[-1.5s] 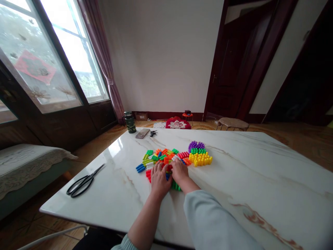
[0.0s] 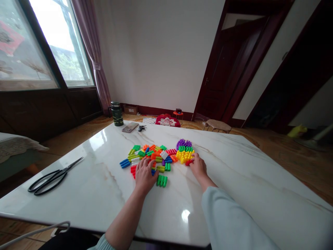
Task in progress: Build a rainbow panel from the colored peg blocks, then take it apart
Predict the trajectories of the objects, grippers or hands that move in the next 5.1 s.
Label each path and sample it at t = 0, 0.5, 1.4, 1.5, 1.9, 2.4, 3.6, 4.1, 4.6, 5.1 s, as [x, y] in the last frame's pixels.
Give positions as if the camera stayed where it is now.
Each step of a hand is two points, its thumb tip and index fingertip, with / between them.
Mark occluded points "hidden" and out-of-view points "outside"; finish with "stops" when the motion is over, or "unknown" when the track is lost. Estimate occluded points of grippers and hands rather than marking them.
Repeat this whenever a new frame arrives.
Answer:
red peg block: [189, 162] [187, 162] [186, 162] [186, 162] [186, 162] [186, 162] [186, 162] [187, 165] [171, 173] [171, 175]
red peg block: [172, 151] [172, 151] [170, 150] [170, 150] [170, 142] [198, 161] [194, 173] [180, 166] [168, 160] [168, 160]
left hand: [156, 170]/[155, 161] [156, 170]/[155, 161] [156, 170]/[156, 162] [156, 170]/[156, 161] [156, 170]/[156, 161] [156, 170]/[156, 162] [160, 202]/[164, 181] [160, 199]/[164, 179] stops
right hand: [193, 163]/[191, 156] [191, 167]/[190, 167] [176, 152]/[170, 148] [176, 155]/[170, 149] [172, 147]/[171, 142] [196, 161]/[198, 164] [189, 171]/[193, 162] [186, 167]/[187, 163] [173, 162]/[173, 162] [181, 166]/[180, 161]

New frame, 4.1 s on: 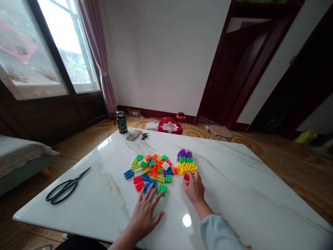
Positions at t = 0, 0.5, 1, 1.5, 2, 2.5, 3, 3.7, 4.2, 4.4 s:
red peg block: [186, 177] [171, 186] stops
red peg block: [179, 181] [168, 174] stops
orange peg block: hidden hidden hidden hidden hidden [156, 167] [165, 168] [167, 197] [171, 199] [172, 201]
lime green peg block: hidden hidden hidden hidden hidden hidden [160, 172] [160, 199] [157, 176] [161, 179]
left hand: [160, 211]/[164, 193] [160, 212]/[164, 192] [160, 212]/[163, 192] [160, 212]/[163, 192] [161, 214]/[164, 192] [162, 213]/[162, 190] [161, 212]/[160, 188] [161, 202]/[162, 201] [154, 184]/[156, 174] [157, 195]/[157, 181]
right hand: [185, 179]/[187, 175] [173, 175]/[173, 174] [181, 179]/[180, 173] [181, 180]/[182, 172] [180, 181]/[181, 173] [158, 169]/[158, 161] [162, 169]/[165, 167] [167, 198]/[167, 198] [169, 200]/[168, 200] [171, 200]/[169, 199]

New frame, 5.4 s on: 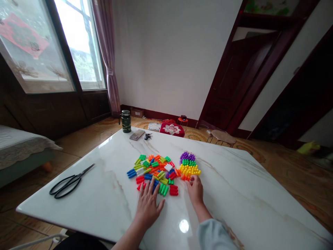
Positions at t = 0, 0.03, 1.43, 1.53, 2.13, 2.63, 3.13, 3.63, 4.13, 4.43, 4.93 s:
orange peg block: [178, 173] [178, 173] [176, 168] [181, 167] [197, 184] [192, 181] [191, 178] stops
right hand: [188, 180]/[189, 178] [187, 181]/[190, 178] [178, 169]/[175, 164] [182, 168]/[181, 163] [196, 185]/[196, 178] [200, 183]/[199, 180] [193, 187]/[189, 181] [184, 187]/[179, 177] [187, 189]/[183, 181] [188, 187]/[186, 183] [189, 187]/[189, 183]

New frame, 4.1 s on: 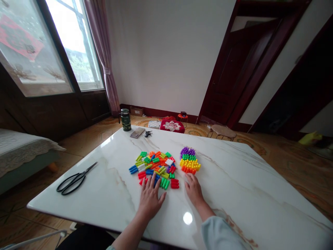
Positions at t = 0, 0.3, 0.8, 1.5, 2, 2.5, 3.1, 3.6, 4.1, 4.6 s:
orange peg block: hidden hidden hidden [163, 161] [164, 160] [165, 161] [166, 158] [167, 156] [181, 176] [180, 180]
left hand: [163, 192]/[161, 179] [163, 192]/[161, 179] [163, 192]/[161, 179] [158, 168]/[158, 161] [164, 167]/[166, 158] [161, 168]/[170, 158] [167, 163]/[170, 158] [164, 158]/[168, 153] [183, 177]/[182, 170] [182, 181]/[180, 183]
right hand: [188, 182]/[184, 174] [189, 180]/[187, 177] [190, 180]/[190, 176] [186, 180]/[185, 183] [186, 180]/[185, 183] [186, 180]/[185, 183] [186, 181]/[185, 183] [186, 180]/[185, 183] [184, 183]/[185, 170] [185, 184]/[182, 176]

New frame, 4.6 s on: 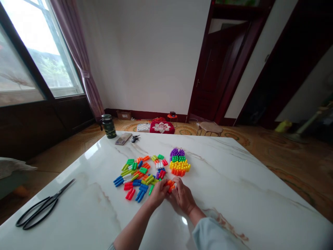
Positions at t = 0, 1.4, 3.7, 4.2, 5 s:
orange peg block: [170, 185] [191, 179] hidden hidden [188, 172]
left hand: [172, 186]/[170, 188] [165, 201]/[168, 186] unknown
right hand: [175, 189]/[172, 181] [190, 179]/[191, 177] unknown

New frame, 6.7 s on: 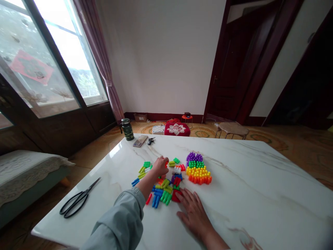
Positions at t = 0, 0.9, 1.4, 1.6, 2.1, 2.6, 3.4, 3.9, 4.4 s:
orange peg block: [166, 165] [186, 211] [191, 207] [192, 200] [188, 218] [212, 234] [188, 199] [184, 189] [191, 187]
orange peg block: hidden [173, 194] [166, 183] [162, 176] [176, 213] [157, 208] [165, 169] stops
left hand: [166, 170]/[168, 163] [178, 201]/[177, 186] [167, 190]/[172, 185] [163, 185]/[169, 177] [181, 214]/[180, 208] [163, 201]/[162, 205] [178, 224]/[182, 211] stops
right hand: [178, 212]/[176, 194] [184, 212]/[179, 201] [187, 205]/[184, 200] [191, 199]/[188, 197] [186, 217]/[181, 214] [208, 223]/[205, 229] [188, 197]/[186, 195] [185, 189]/[184, 184] [197, 190]/[198, 187]

